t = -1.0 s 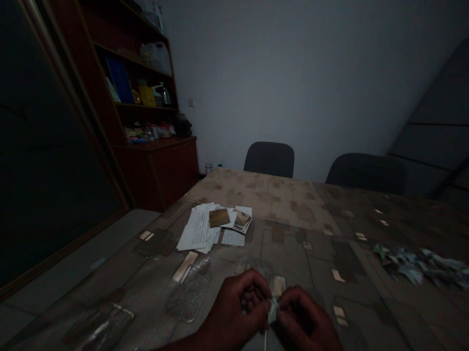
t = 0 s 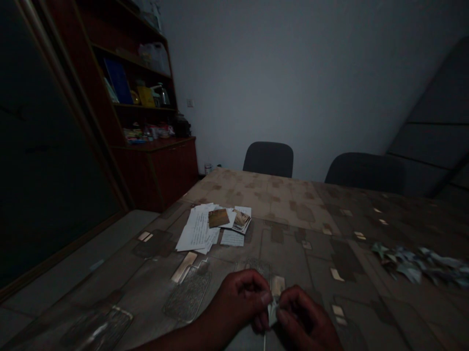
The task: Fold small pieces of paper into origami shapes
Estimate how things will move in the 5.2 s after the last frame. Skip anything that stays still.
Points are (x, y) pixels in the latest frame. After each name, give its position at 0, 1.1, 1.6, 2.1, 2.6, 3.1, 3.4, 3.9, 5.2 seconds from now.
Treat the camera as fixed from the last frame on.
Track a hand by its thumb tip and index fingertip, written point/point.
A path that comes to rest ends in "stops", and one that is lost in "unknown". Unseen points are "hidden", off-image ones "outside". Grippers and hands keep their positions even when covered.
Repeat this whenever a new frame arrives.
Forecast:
left hand: (275, 293)/(268, 302) (270, 303)/(270, 307) (266, 304)/(270, 306) (271, 293)/(271, 296) (267, 302)/(271, 301) (265, 305)/(267, 307) (272, 296)/(265, 302) (272, 306)/(267, 301) (272, 304)/(268, 305)

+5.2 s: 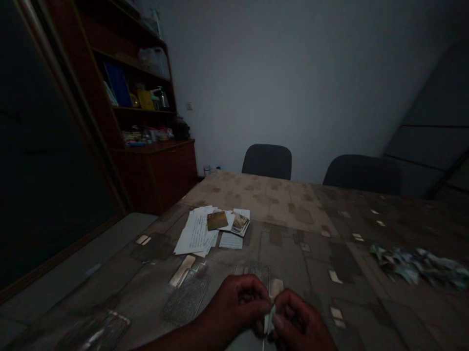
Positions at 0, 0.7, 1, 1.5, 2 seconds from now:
left hand: (271, 308)/(266, 308) (273, 313)/(265, 308) (268, 313)/(265, 307) (272, 317)/(264, 310) (276, 304)/(265, 309)

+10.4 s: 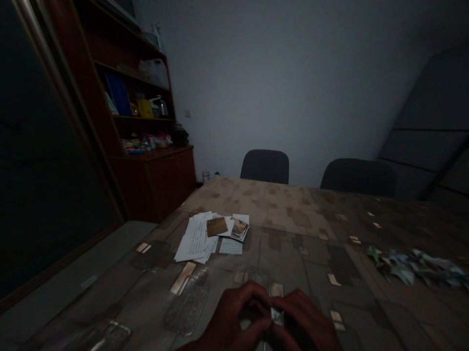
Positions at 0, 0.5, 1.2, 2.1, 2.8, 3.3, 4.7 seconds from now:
small folded paper piece: (276, 316) (275, 316) (273, 313) (271, 306) (271, 308) (273, 309) (276, 333)
left hand: (264, 325)/(270, 315) (264, 321)/(268, 314) (265, 319)/(265, 308) (261, 305)/(261, 300) (263, 309)/(267, 301) (265, 310)/(269, 304) (269, 324)/(281, 322)

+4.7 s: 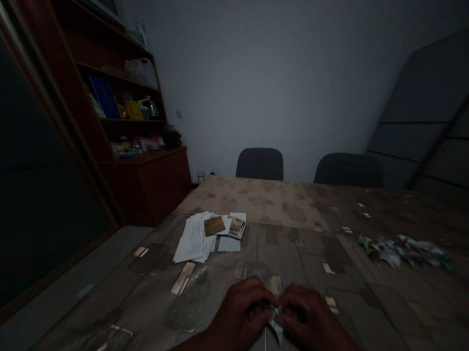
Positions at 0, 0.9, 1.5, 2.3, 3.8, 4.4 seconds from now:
left hand: (269, 314)/(280, 311) (272, 321)/(273, 320) (274, 317)/(269, 316) (276, 304)/(265, 312) (265, 318)/(273, 320) (272, 318)/(274, 320)
right hand: (282, 314)/(283, 325) (285, 313)/(282, 322) (284, 314)/(280, 321) (281, 316)/(277, 323) (276, 325)/(282, 333) (277, 326)/(281, 333)

